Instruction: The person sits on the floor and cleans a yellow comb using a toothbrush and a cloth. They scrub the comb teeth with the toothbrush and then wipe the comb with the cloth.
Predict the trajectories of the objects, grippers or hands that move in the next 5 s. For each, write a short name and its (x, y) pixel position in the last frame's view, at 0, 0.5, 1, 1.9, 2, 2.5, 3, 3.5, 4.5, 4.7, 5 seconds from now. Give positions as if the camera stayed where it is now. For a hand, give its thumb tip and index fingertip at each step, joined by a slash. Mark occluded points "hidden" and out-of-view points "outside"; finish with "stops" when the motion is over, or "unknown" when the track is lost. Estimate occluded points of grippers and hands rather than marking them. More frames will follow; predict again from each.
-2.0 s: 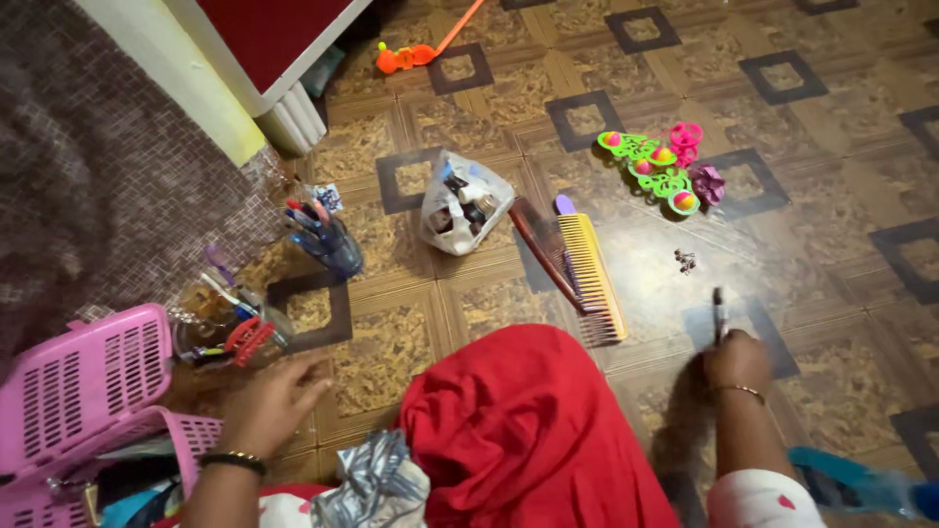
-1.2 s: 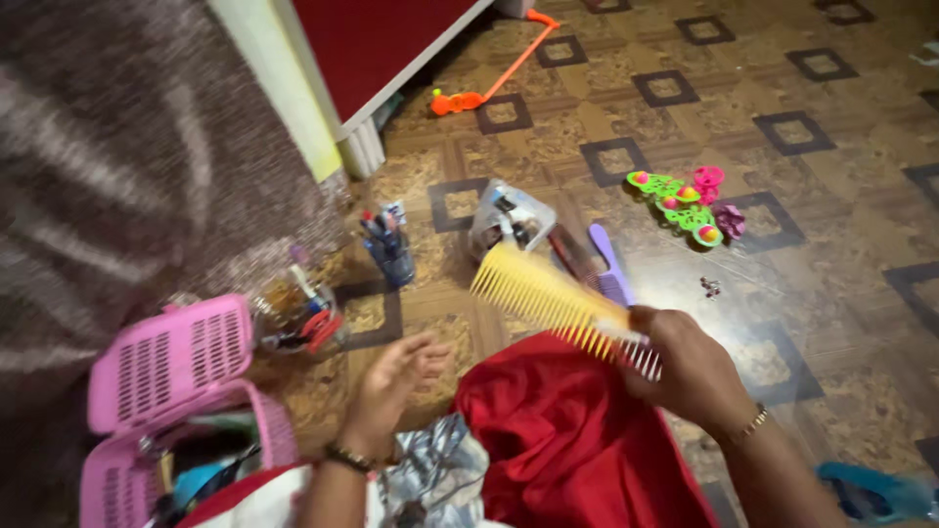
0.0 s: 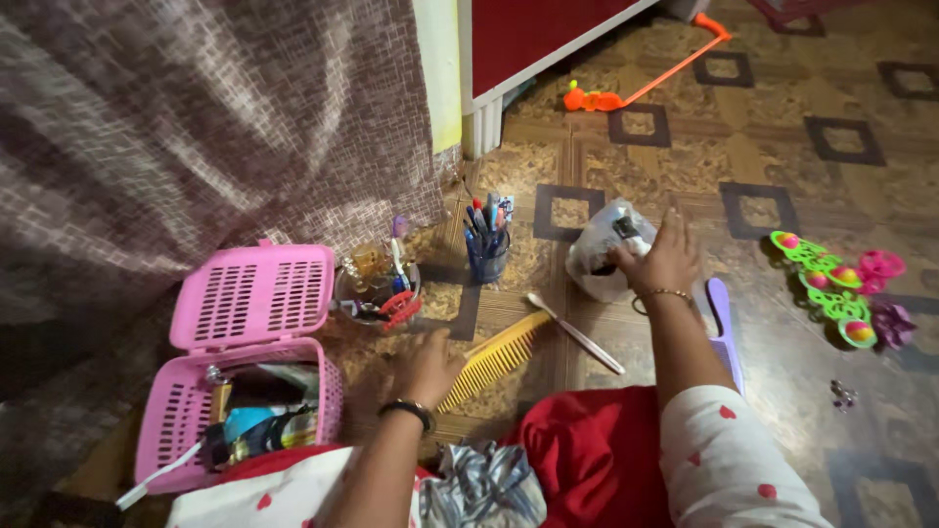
yellow comb: (491, 356) (500, 355) (473, 364) (399, 390) stops
clear plastic bag of small items: (612, 251) (584, 281) (534, 337) (461, 390) (468, 384) (463, 379) (466, 393) (468, 393) (453, 396) (453, 393) (458, 376)
left hand: (461, 357)/(449, 339) (488, 360)/(480, 343) (480, 357)/(460, 348) (448, 351)/(440, 353) (437, 357)/(427, 352) (393, 351)/(401, 341) (466, 353)/(467, 351) (472, 360)/(475, 361) (454, 364)/(449, 358) (448, 353)/(445, 358) (434, 343)/(430, 347)
right hand: (616, 248)/(670, 209) (621, 238)/(622, 246) (564, 278)/(570, 257) (479, 360)/(484, 358) (485, 351)/(481, 339) (516, 374)/(525, 371) (479, 348)/(475, 352) (484, 356)/(483, 356) (467, 373)/(460, 362) (466, 380)/(459, 369) (471, 416)/(459, 393)

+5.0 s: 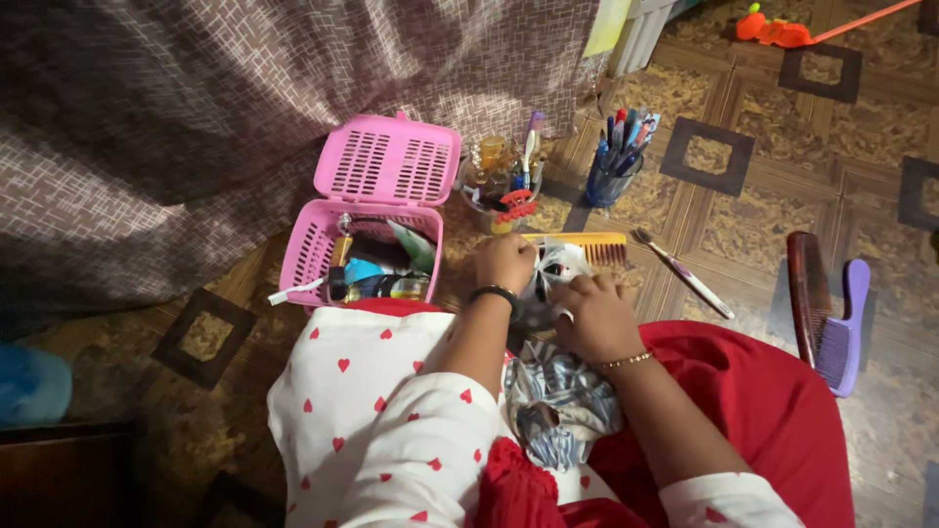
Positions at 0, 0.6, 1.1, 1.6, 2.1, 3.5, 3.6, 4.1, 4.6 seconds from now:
clear plastic bag of small items: (550, 285) (541, 315) (557, 304) stops
left hand: (534, 247)/(528, 250) (558, 268)/(569, 262) (556, 256)/(558, 260) (569, 264)/(572, 265) (569, 279)/(565, 269) (558, 273)/(552, 267) (560, 268)/(551, 271) (554, 261)/(560, 268) (562, 273)/(554, 272)
right hand: (560, 321)/(554, 298) (556, 303)/(553, 296) (575, 279)/(578, 271) (584, 266)/(581, 270) (576, 271)/(574, 274) (571, 273)/(574, 269) stops

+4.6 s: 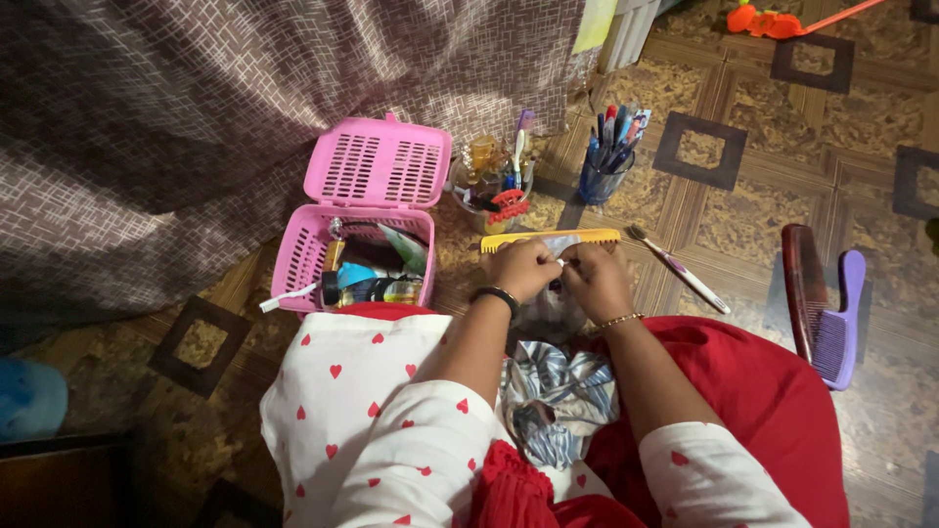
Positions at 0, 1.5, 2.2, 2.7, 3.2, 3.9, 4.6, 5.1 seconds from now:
yellow comb: (550, 238) (550, 238) (550, 238) (559, 258) (545, 257) stops
clear plastic bag of small items: (550, 298) (545, 297) (544, 303) (357, 292) (182, 294) (269, 299) (302, 274) (214, 260)
left hand: (556, 269)/(548, 269) (548, 263)/(545, 262) (543, 268)/(543, 267) (432, 216)/(427, 209) (284, 230)/(296, 218) (356, 223)/(370, 215) (385, 278)/(383, 242) (266, 282)/(238, 276)
right hand: (564, 269)/(565, 260) (563, 270)/(567, 267) (569, 270)/(570, 268) (596, 246)/(588, 248) (589, 255)/(587, 251) (582, 261)/(583, 249) (560, 268)/(560, 257) (432, 189)/(424, 199)

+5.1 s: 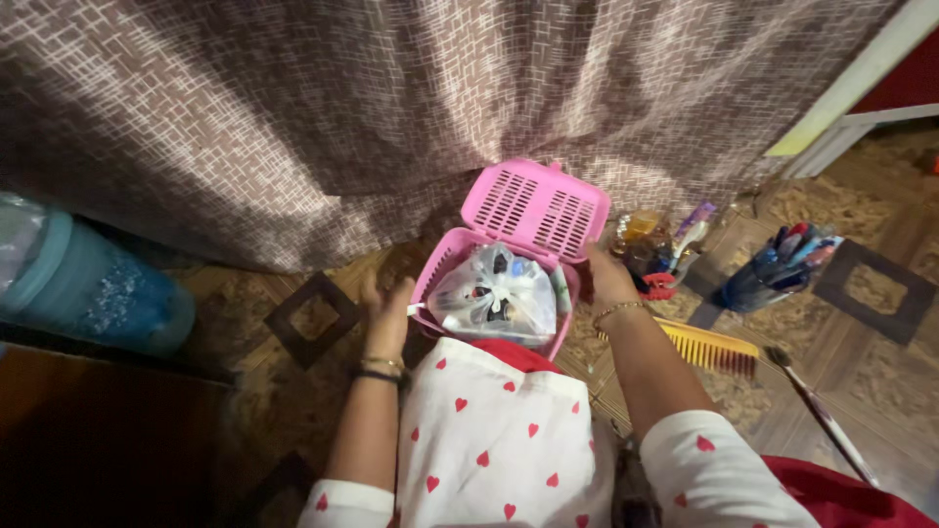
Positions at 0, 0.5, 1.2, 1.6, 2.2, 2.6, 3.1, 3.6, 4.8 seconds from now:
pink plastic basket with lid: (496, 289) (546, 279) (558, 254) (557, 254) (558, 258) (561, 255) (563, 260) (576, 249) (524, 241)
clear cup of hair clips and brushes: (653, 249) (653, 249) (653, 249) (653, 249) (653, 249) (653, 249) (653, 249) (653, 249) (675, 253)
left hand: (412, 279)/(385, 263) (462, 247)/(494, 254) (505, 246)/(504, 250) (509, 252)/(501, 252) (513, 251)/(502, 255) (518, 250)/(503, 257) (532, 270)/(506, 234) (621, 311)/(626, 227) (525, 248)/(481, 221)
right hand: (587, 238)/(571, 244) (681, 229)/(661, 218) (535, 323)/(528, 278) (532, 334)/(527, 287) (537, 322)/(535, 286) (545, 341)/(534, 291) (605, 377)/(604, 329) (678, 397)/(675, 371) (657, 299)/(689, 270)

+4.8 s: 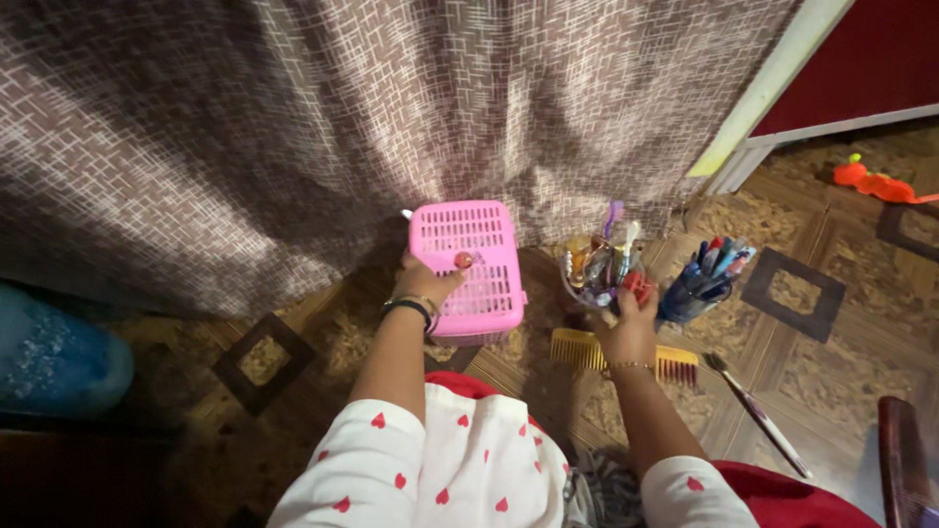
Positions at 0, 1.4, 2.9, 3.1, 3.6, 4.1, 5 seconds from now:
yellow comb: (625, 355) (625, 355) (663, 365) (637, 349) (634, 375) (681, 280) (676, 284)
pink plastic basket with lid: (465, 270) (530, 261) stops
clear cup of hair clips and brushes: (602, 273) (519, 186) (524, 163) stops
blue cup of pens: (701, 285) (714, 287) (545, 237) stops
blue spray bottle: hidden hidden outside outside outside outside (775, 413)
left hand: (467, 276)/(424, 252) (523, 241)/(490, 193) (630, 390)/(621, 352) (612, 373)/(606, 334) (588, 397)/(597, 331) (637, 310)/(653, 292) (601, 273)/(652, 290)
right hand: (596, 315)/(620, 286) (672, 301)/(764, 290) outside outside outside outside (771, 367)/(798, 343)

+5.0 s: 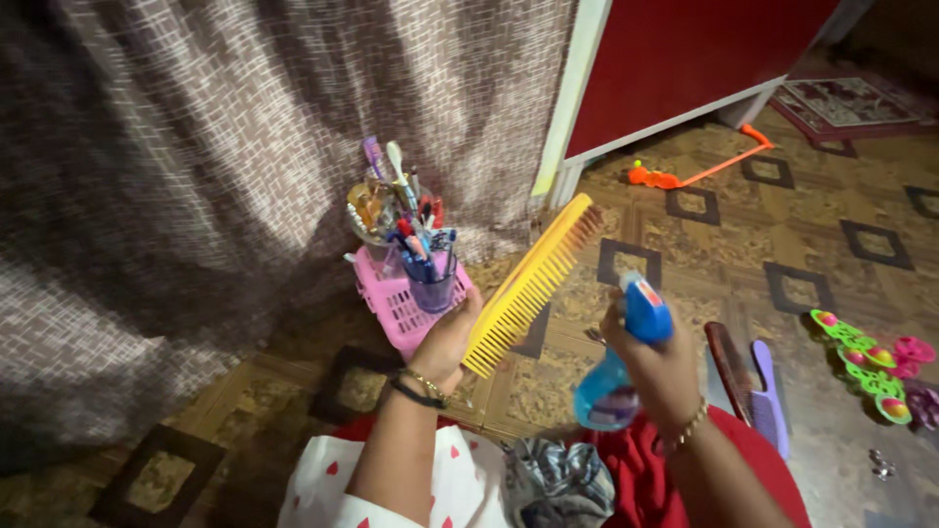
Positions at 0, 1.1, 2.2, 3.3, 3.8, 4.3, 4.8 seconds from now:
yellow comb: (531, 285) (519, 278) (534, 283) (550, 325) (533, 309) (534, 300) (540, 303)
white and pink toothbrush: (599, 339) (626, 368) (576, 321) (530, 348) (527, 352) (550, 330) (523, 353)
blue spray bottle: (622, 359) (685, 313) stops
left hand: (474, 290)/(517, 294) (507, 325)/(517, 284) (496, 315)/(515, 288) (485, 307)/(494, 298) (495, 309)/(501, 299) (491, 303)/(512, 296) (474, 305)/(514, 300)
right hand: (610, 327)/(621, 304) (633, 380)/(643, 371) (583, 337)/(572, 344) (543, 359)/(540, 359) (539, 363)/(539, 363) (557, 347)/(554, 357) (537, 367)/(538, 370)

